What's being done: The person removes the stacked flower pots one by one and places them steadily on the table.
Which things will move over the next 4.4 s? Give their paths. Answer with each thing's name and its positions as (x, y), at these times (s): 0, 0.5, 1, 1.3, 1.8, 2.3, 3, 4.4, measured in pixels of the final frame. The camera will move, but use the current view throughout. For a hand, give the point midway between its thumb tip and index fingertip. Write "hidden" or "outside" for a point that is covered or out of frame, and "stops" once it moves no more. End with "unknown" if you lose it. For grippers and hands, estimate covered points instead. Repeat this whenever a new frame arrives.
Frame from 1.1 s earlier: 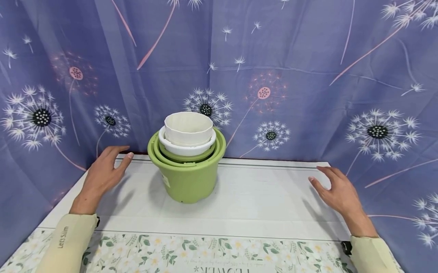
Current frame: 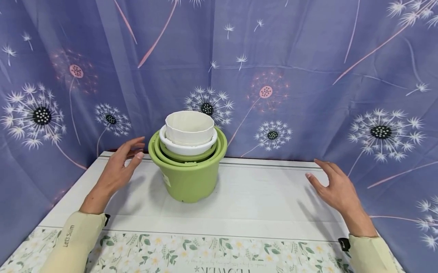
left hand: (146, 146) (153, 146) (156, 147) stops
right hand: (314, 167) (306, 162) (301, 157) (295, 154) (284, 151) (276, 148) (264, 143) (241, 135)

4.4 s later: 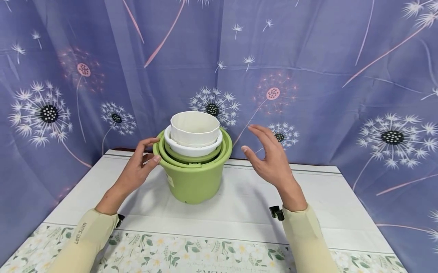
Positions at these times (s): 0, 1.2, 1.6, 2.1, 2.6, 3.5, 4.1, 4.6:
right hand: (247, 138) (230, 134) (226, 133) (219, 132) (213, 131) (208, 135) stops

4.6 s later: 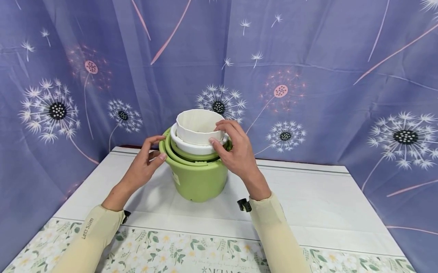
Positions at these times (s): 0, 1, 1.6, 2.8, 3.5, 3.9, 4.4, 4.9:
small white ribbed flower pot: (201, 127) (201, 126) (202, 124) (202, 123) (203, 120) (205, 119) (206, 117) (208, 114)
right hand: (215, 135) (215, 134) (215, 133) (215, 131) (216, 129) (218, 129) (219, 127) (222, 126)

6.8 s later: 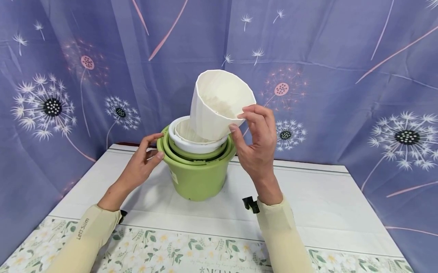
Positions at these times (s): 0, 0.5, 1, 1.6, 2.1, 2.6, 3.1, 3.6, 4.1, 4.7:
small white ribbed flower pot: (221, 105) (225, 105) (230, 106) (241, 108) (250, 109) (258, 111) (264, 114) (268, 118) (267, 125) (267, 131)
right hand: (236, 120) (240, 120) (245, 122) (255, 123) (264, 124) (271, 126) (277, 129) (281, 132) (279, 138) (278, 145)

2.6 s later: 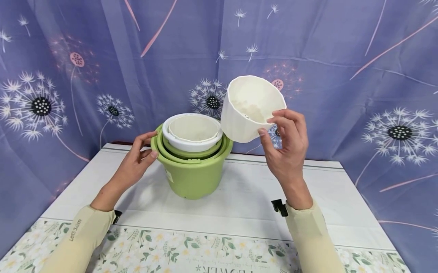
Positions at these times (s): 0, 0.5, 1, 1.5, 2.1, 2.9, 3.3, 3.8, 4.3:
small white ribbed flower pot: (252, 108) (259, 112) (262, 115) (262, 123) (262, 129) (259, 139) (257, 145) (253, 150) (252, 153)
right hand: (266, 124) (272, 127) (275, 130) (274, 136) (273, 143) (269, 152) (268, 157) (264, 160) (261, 163)

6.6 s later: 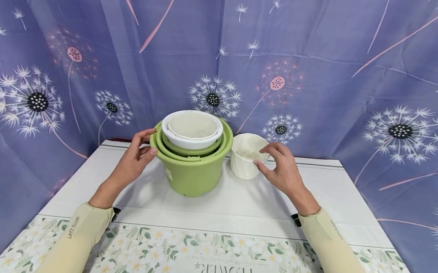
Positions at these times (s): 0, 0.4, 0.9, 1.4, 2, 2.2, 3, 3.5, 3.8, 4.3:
right hand: (260, 158) (259, 156) (255, 152) (250, 147) (242, 142) (240, 141) (231, 139) (226, 139) (222, 139) (216, 138)

